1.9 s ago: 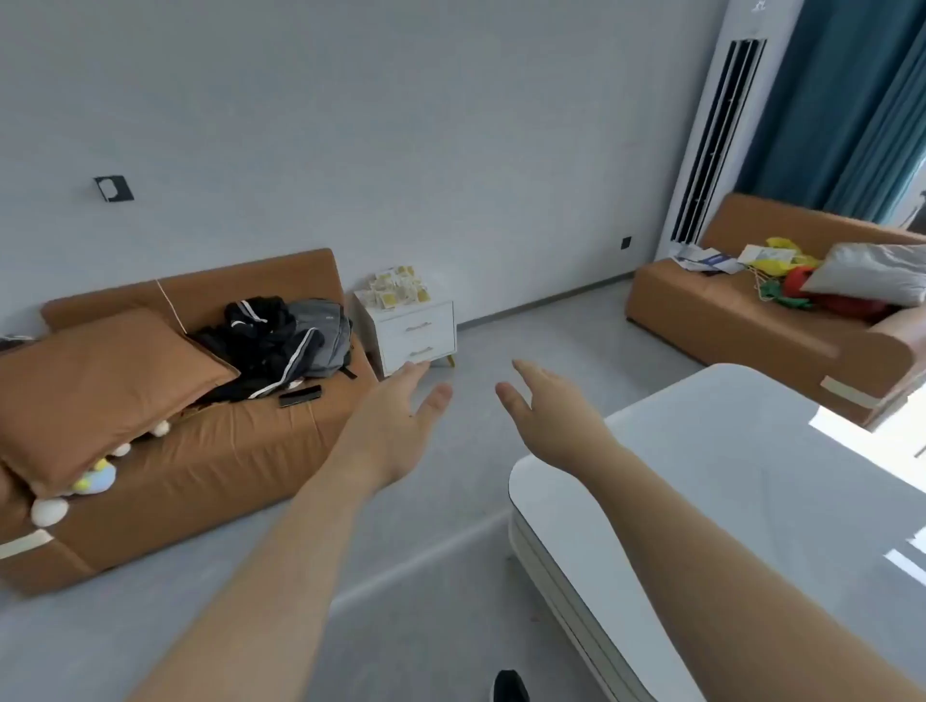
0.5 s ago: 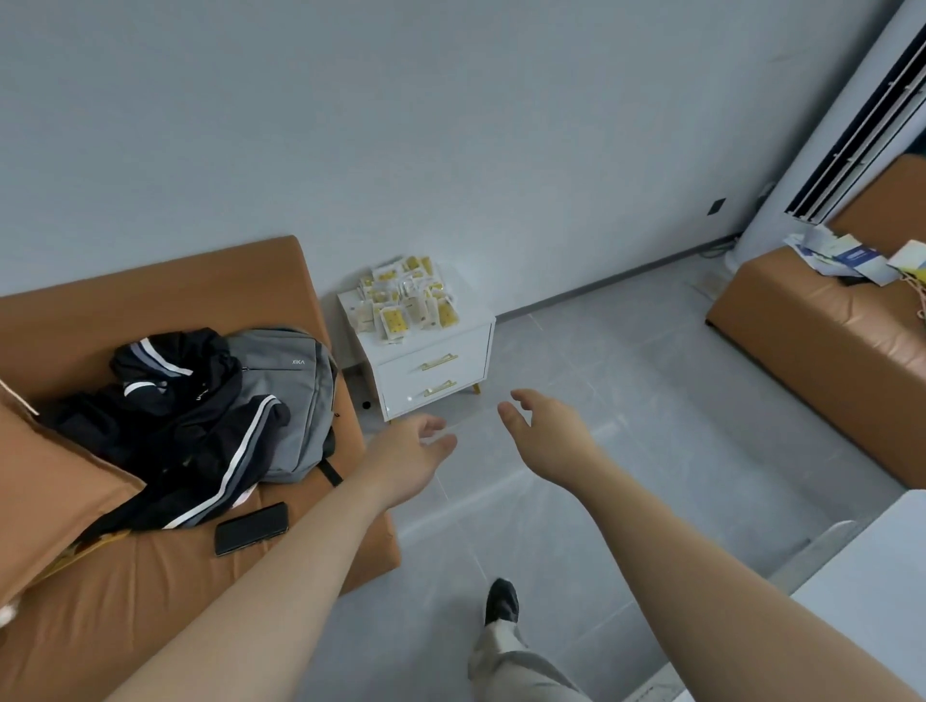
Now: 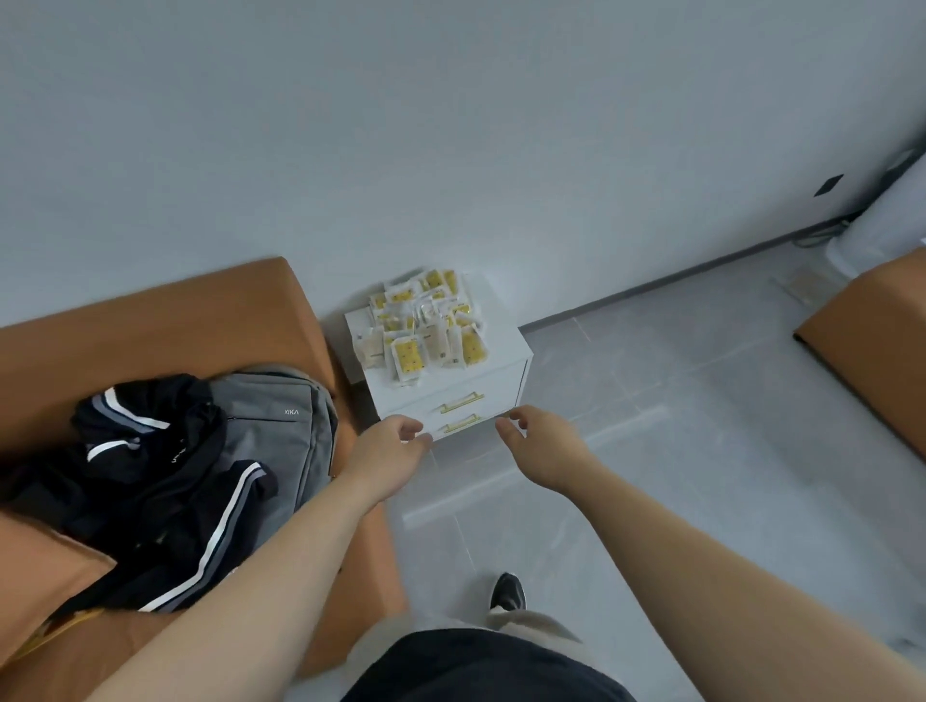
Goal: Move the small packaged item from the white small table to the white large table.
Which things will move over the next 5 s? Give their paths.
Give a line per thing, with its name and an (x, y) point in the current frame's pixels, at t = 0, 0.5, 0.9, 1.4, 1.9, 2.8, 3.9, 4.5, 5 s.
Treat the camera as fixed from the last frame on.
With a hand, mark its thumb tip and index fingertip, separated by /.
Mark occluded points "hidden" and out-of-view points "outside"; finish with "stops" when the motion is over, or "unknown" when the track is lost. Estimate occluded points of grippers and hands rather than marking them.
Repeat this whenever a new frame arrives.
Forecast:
bunch of yellow snack packets: (408, 356) (408, 356) (408, 356) (406, 353) (408, 352) (386, 302) (569, 113) (817, 119) outside
bunch of beige-backed snack packets: (443, 342) (443, 342) (443, 342) (438, 341) (437, 340) (445, 300) (664, 136) outside outside
left hand: (429, 433)/(422, 424) (395, 344)/(390, 349) (401, 339)/(391, 358) (413, 351)/(379, 366) (414, 350)/(391, 360) (397, 304)/(388, 308) (579, 100)/(578, 104) (844, 101)/(841, 105) outside
right hand: (501, 417)/(512, 412) (464, 338)/(481, 356) (447, 336)/(459, 352) (434, 341)/(462, 346) (433, 342)/(443, 344) (450, 300)/(456, 298) (652, 146)/(665, 139) outside outside

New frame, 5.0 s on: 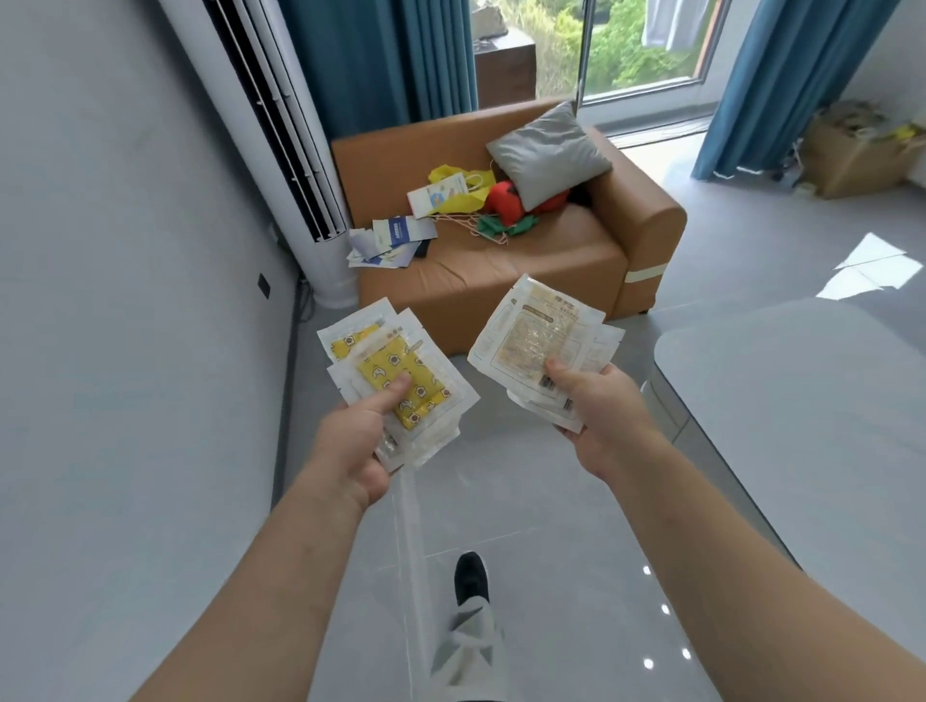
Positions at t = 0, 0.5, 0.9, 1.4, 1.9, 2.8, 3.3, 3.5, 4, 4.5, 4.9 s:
bunch of yellow snack packets: (401, 382) (517, 238) (597, 190) (650, 140) (747, 140) (837, 293) (830, 341) (827, 339) (813, 334) stops
bunch of beige-backed snack packets: (543, 344) (611, 243) (674, 203) (716, 158) (792, 166) (866, 292) (873, 325) (883, 325) (874, 341) (892, 321) (892, 321)
left hand: (413, 376)/(410, 364) (528, 222)/(524, 222) (607, 174)/(606, 177) (661, 122)/(659, 129) (756, 119)/(750, 141) (842, 280)/(841, 278) (838, 328)/(844, 323) (838, 325)/(849, 321) (858, 316)/(866, 320) (899, 272)/(902, 281) (880, 233)/(880, 242)
right hand: (545, 358)/(557, 346) (610, 245)/(617, 240) (668, 207)/(674, 207) (712, 158)/(718, 162) (782, 170)/(784, 173) (854, 305)/(845, 310) (858, 337)/(856, 339) (868, 337)/(867, 339) (863, 348)/(835, 368) (880, 306)/(844, 316) (797, 263)/(779, 267)

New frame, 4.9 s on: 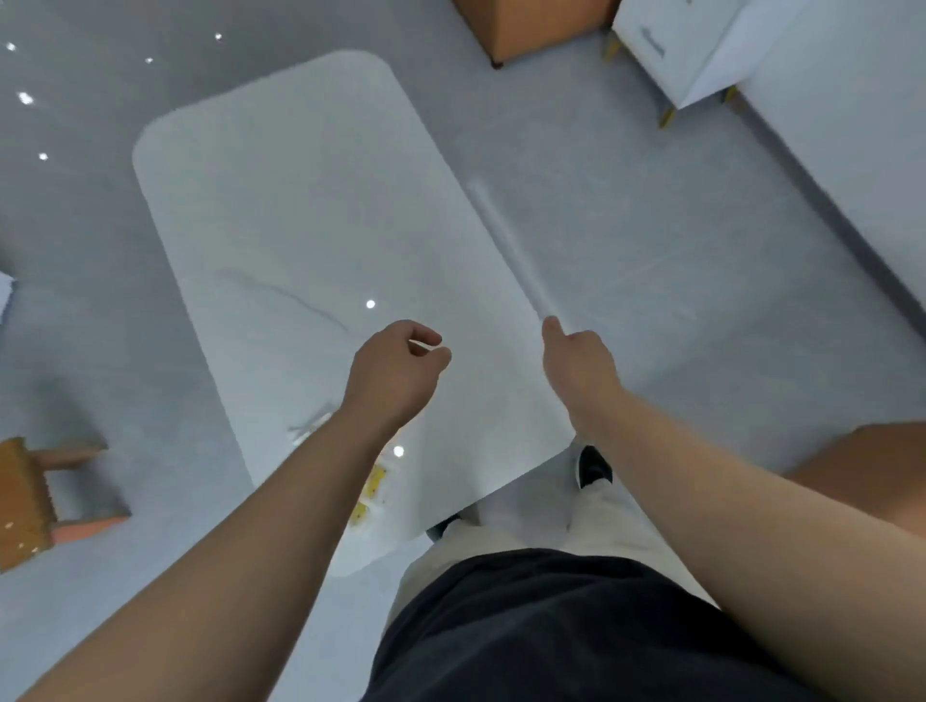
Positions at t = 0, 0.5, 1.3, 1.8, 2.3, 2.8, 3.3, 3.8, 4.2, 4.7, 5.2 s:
left hand: (444, 346)/(442, 337) (833, 242)/(822, 243) outside outside outside outside outside outside outside outside outside
right hand: (554, 319)/(556, 353) (888, 256)/(850, 288) outside outside outside outside outside outside outside outside outside

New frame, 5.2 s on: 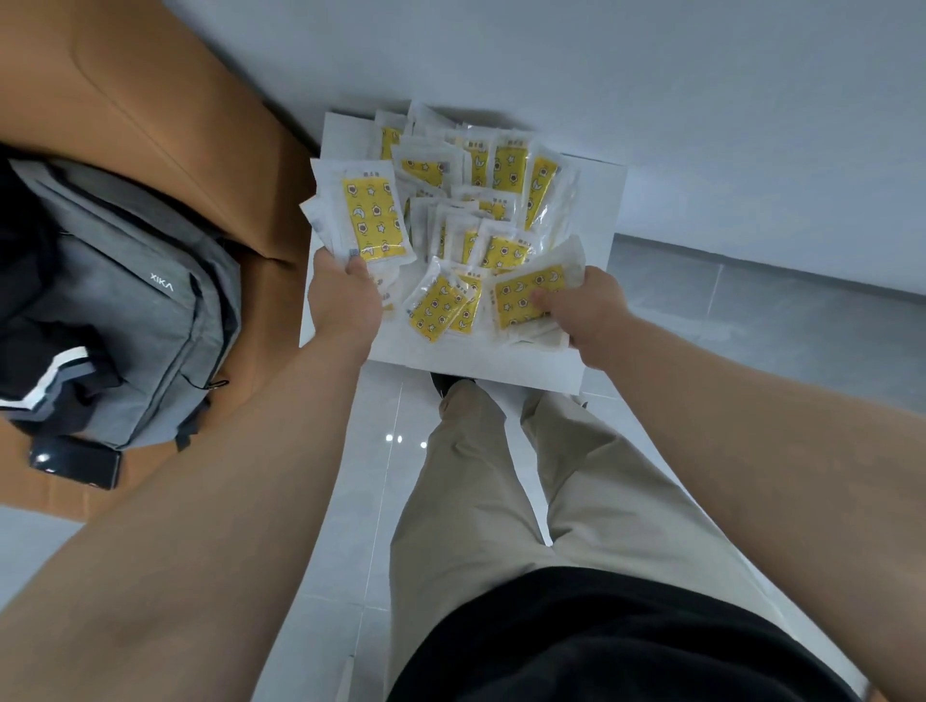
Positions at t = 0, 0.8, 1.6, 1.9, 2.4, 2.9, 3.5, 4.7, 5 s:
bunch of yellow snack packets: (366, 221) outside outside outside outside outside outside outside outside
bunch of yellow snack packets: (532, 294) (781, 165) outside outside outside outside outside outside outside
left hand: (350, 255)/(347, 253) (450, 45)/outside unknown
right hand: (527, 289)/(546, 280) outside/(870, 133) unknown

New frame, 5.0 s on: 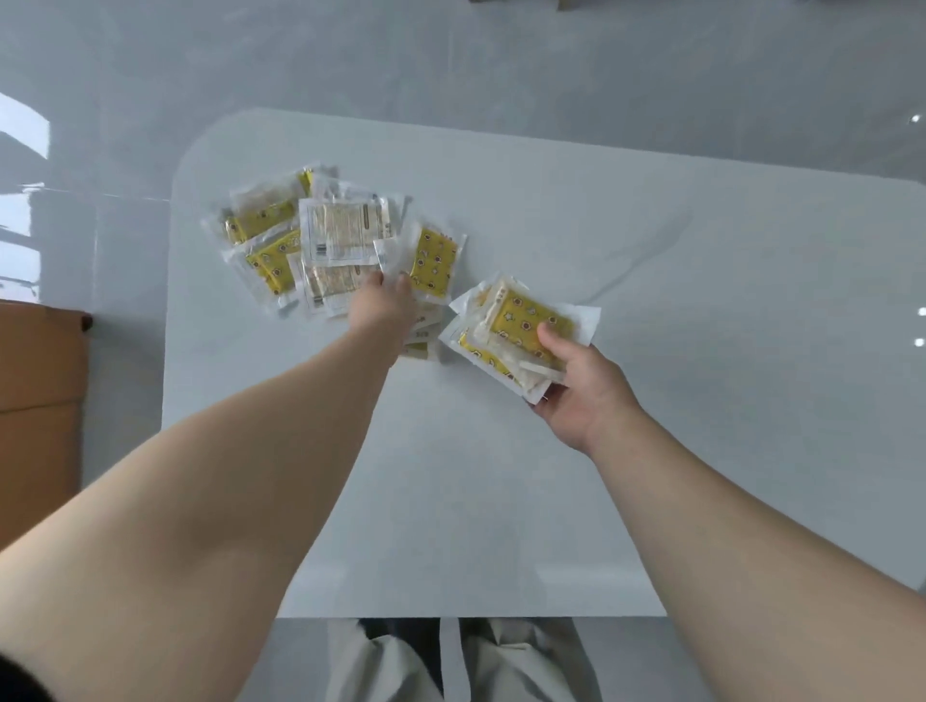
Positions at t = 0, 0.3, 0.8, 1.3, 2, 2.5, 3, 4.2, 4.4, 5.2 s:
bunch of yellow snack packets: (427, 285) (408, 283) (408, 283) (408, 283) (408, 283) (408, 283) (408, 283) hidden hidden hidden
bunch of yellow snack packets: (518, 334) (513, 317) (456, 304) (441, 307) (453, 269) (453, 269) (453, 269) hidden hidden hidden
left hand: (398, 273)/(390, 279) (377, 287)/(345, 275) (373, 330)/(368, 324) (372, 335)/(366, 329) outside unknown
right hand: (530, 331)/(528, 329) (517, 307)/(523, 308) (449, 290)/(475, 236) (450, 287)/(459, 243) (479, 567)/(495, 578) unknown

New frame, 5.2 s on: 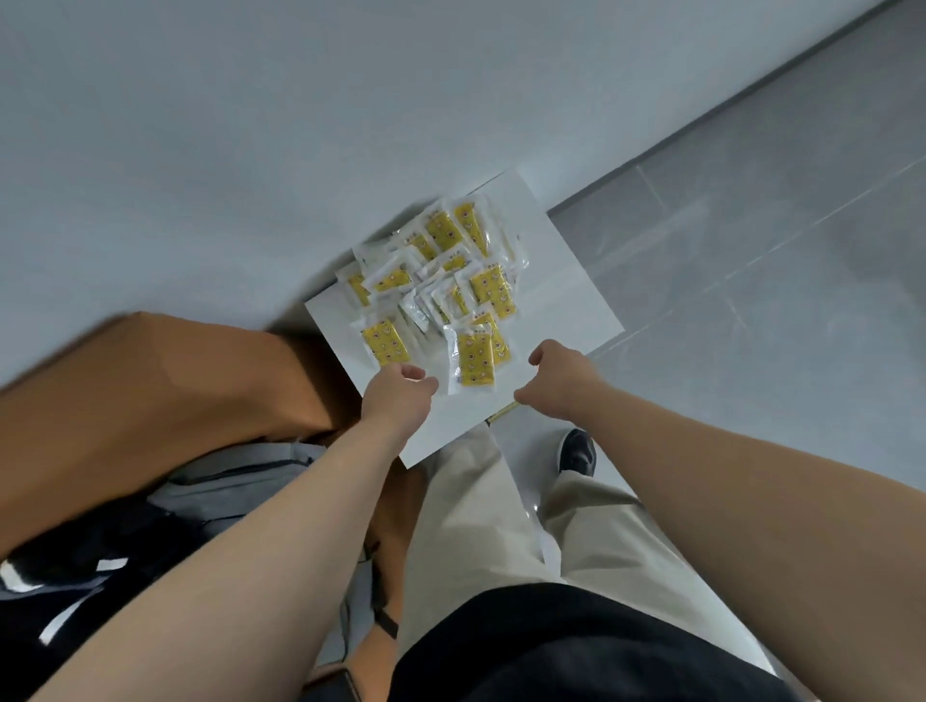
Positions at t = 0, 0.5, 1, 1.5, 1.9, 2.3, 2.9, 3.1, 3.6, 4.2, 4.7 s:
bunch of yellow snack packets: (385, 342) (385, 342) (388, 336) (408, 355) (411, 355) (410, 347) (398, 337) (400, 341) (368, 322) (628, 188) outside
bunch of yellow snack packets: (480, 347) (480, 347) (483, 342) (467, 339) (473, 341) (473, 335) (478, 335) (474, 338) (490, 332) (828, 336) outside
left hand: (433, 376)/(423, 376) (426, 318)/(368, 342) (415, 327)/(377, 331) (396, 341)/(385, 345) (402, 339)/(390, 350) (400, 324)/(383, 325) (388, 315)/(371, 318) (388, 318)/(371, 316) (343, 299)/(331, 312) (621, 137)/(607, 126) outside
right hand: (526, 392)/(534, 366) (468, 357)/(506, 288) (468, 340)/(509, 309) (454, 333)/(490, 314) (458, 332)/(478, 324) (459, 329)/(472, 317) (462, 323)/(474, 316) (460, 327)/(471, 320) (478, 319)/(492, 311) (842, 311)/(840, 302) outside

